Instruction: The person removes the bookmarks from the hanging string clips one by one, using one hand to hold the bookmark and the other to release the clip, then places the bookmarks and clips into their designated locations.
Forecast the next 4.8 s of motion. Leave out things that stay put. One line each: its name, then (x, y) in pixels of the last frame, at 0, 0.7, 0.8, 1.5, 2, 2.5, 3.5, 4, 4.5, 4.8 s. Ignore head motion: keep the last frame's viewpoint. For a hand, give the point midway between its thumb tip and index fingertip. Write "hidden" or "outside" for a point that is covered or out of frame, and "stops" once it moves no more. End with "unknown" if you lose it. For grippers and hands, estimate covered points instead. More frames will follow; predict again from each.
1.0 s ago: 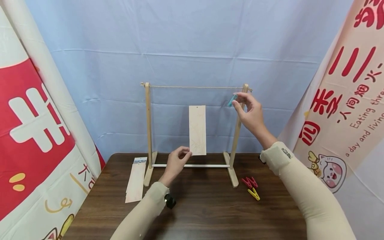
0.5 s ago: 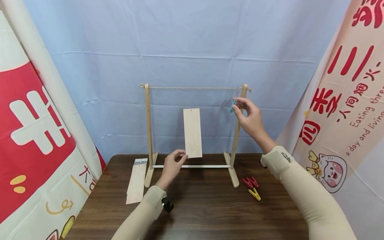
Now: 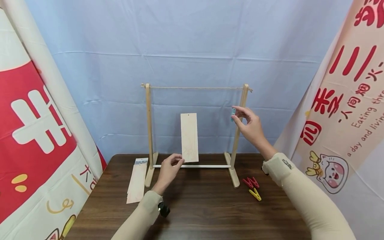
cream paper bookmark: (190, 137) (183, 140) (183, 141) (179, 146) (176, 149) (173, 153) (163, 157) (155, 159) (148, 163) (143, 165)
light blue plastic clip: (233, 114) (233, 121) (233, 121) (234, 129) (235, 134) (235, 138) (241, 148) (244, 152) (247, 157) (249, 159)
left hand: (189, 159) (184, 161) (183, 162) (179, 166) (175, 169) (172, 174) (162, 178) (153, 181) (146, 185) (141, 187)
right hand: (237, 113) (237, 122) (237, 122) (238, 130) (239, 134) (239, 138) (246, 148) (248, 152) (251, 156) (253, 159)

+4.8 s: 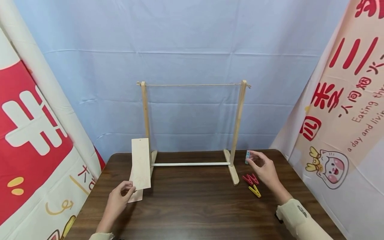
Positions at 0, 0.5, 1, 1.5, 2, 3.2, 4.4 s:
cream paper bookmark: (141, 164) (135, 167) (131, 171) (130, 177) (132, 181) (135, 184) (135, 184)
light blue plastic clip: (248, 157) (250, 161) (253, 166) (257, 172) (259, 178) (260, 186) (261, 186)
left hand: (140, 186) (133, 189) (129, 192) (127, 197) (126, 199) stops
right hand: (252, 156) (254, 160) (257, 167) (260, 172) (261, 177) (263, 186) (265, 185)

